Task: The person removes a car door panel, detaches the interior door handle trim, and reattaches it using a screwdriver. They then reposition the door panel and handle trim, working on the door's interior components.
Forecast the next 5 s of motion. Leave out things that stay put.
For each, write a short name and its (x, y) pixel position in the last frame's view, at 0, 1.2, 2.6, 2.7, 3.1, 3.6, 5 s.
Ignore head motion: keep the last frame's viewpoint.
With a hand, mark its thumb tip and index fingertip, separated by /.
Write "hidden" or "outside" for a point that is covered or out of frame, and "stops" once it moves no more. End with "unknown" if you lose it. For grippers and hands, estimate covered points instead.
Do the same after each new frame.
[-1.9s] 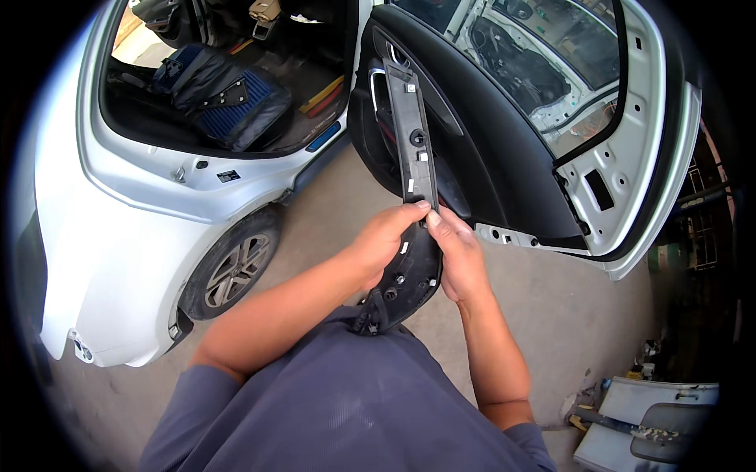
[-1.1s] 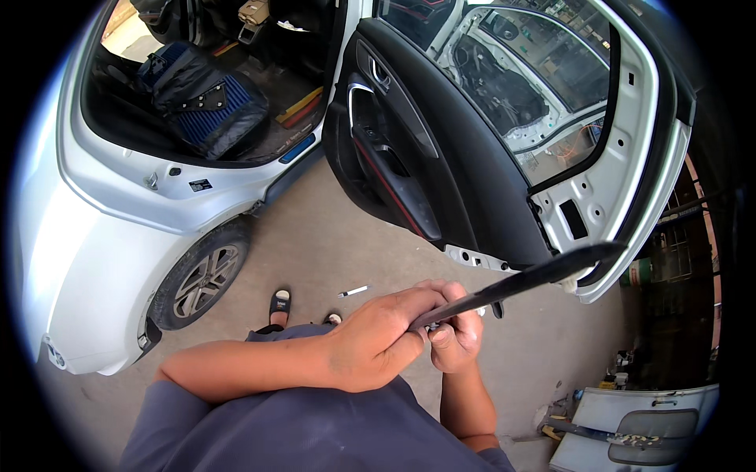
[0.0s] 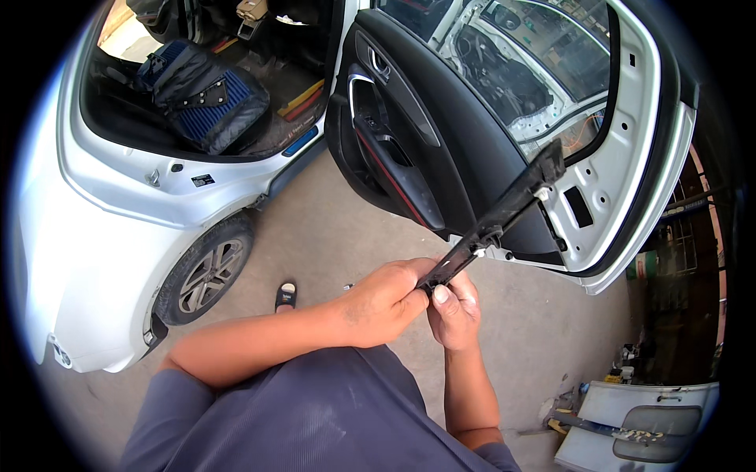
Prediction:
long black plastic door trim piece: (458, 256) (344, 217) (307, 212) (295, 236) (300, 319) (294, 309) (415, 342)
forked metal pry tool: (350, 287) (350, 287) (350, 287) (350, 287) (350, 287) (365, 286) (385, 446)
left hand: (423, 298)/(444, 290) (347, 200)/(365, 210) (313, 224)/(323, 232) (303, 246)/(310, 253) (306, 323)/(310, 326) (297, 308)/(304, 316) (324, 379)/(336, 340)
right hand: (440, 296)/(420, 268) (363, 266)/(359, 249) (375, 308)/(377, 320) (373, 321)/(378, 331) (365, 318)/(367, 322) (361, 291)/(362, 292) (502, 450)/(492, 376)

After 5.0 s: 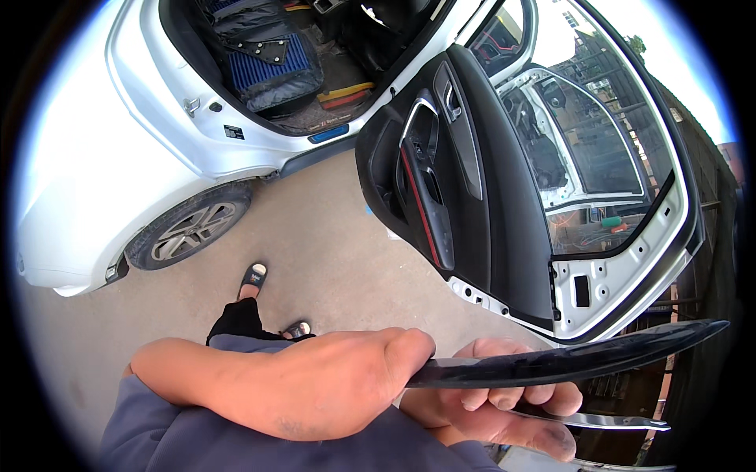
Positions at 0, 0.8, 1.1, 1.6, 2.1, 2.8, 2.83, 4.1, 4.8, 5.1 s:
long black plastic door trim piece: (508, 369) (565, 420) (561, 425) (580, 432) (561, 457) (565, 441) (565, 440) (561, 426) (560, 428) (560, 418)
forked metal pry tool: (567, 419) (591, 469) outside outside outside outside outside (595, 450) (619, 453) (620, 445)
left hand: (391, 394)/(412, 359) (469, 421)/(493, 387) (476, 434)/(499, 403) (506, 457)/(509, 435) (497, 463)/(498, 443) (490, 444)/(507, 420) (490, 443)/(506, 420) (476, 445)/(497, 408) (475, 447)/(497, 412) (479, 441)/(496, 408)
right hand: (553, 444)/(569, 390) (599, 444)/(609, 429) (596, 454)/(609, 445) outside/(614, 457) outside outside (576, 471)/outside (612, 464)/(617, 452) (614, 458)/(613, 462) (628, 452)/(603, 453)

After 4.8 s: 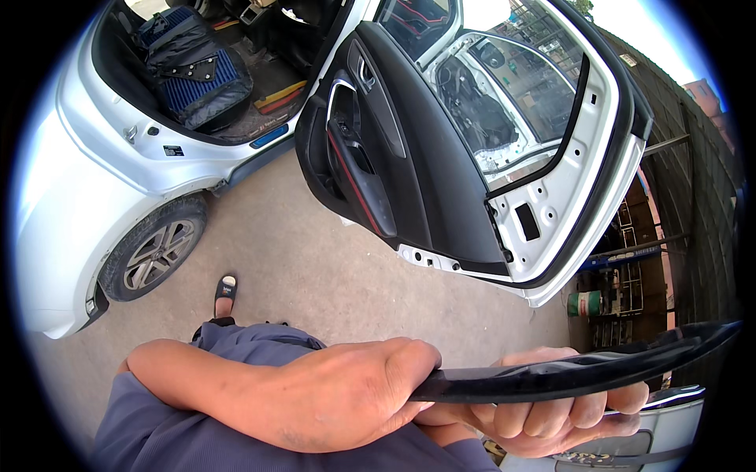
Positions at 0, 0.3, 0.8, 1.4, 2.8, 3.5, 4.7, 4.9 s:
long black plastic door trim piece: (520, 382) (517, 369) (492, 364) (473, 335) (430, 336) (431, 344) (484, 412) (481, 417)
forked metal pry tool: (614, 408) (612, 397) (600, 395) (498, 383) (409, 364) (415, 365) (501, 420) (504, 426)
left hand: (406, 413)/(426, 367) (410, 405)/(425, 362) (404, 399)/(409, 364) (396, 385)/(400, 354) (417, 356)/(419, 358) (425, 371)/(411, 368) (393, 424)/(411, 406) (389, 424)/(407, 408)
right hand: (611, 415)/(608, 423) (629, 405)/(588, 411) (614, 405)/(557, 405) (617, 417)/(571, 402) (422, 378)/(433, 372) (418, 387)/(425, 381) (414, 428)/(414, 420) (400, 433)/(406, 415)

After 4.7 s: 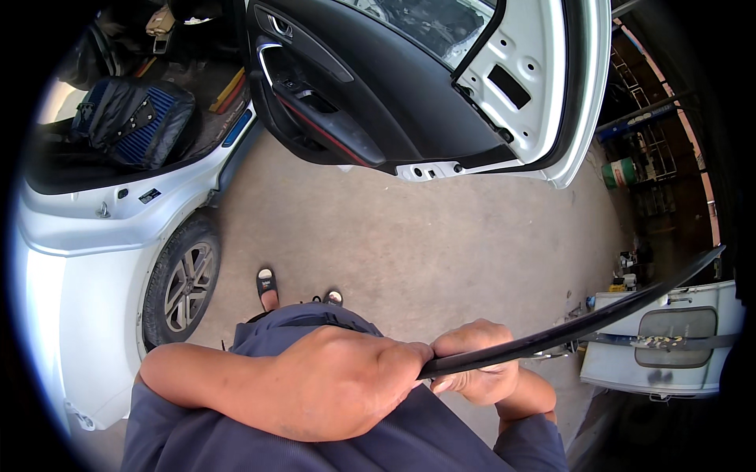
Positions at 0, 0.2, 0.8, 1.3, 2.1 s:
long black plastic door trim piece: (520, 349) (518, 354) (514, 373) (434, 283) (303, 249)
forked metal pry tool: (543, 355) (551, 360) (514, 325) (481, 296) (341, 216)
left hand: (407, 388)/(420, 363) (403, 389)/(417, 367) (403, 402)/(416, 369) (409, 328)/(388, 329) (270, 330)/(278, 316)
right hand: (429, 391)/(439, 373) (421, 396)/(430, 368) (427, 390)/(433, 368) (427, 319)/(410, 294) (294, 234)/(302, 256)

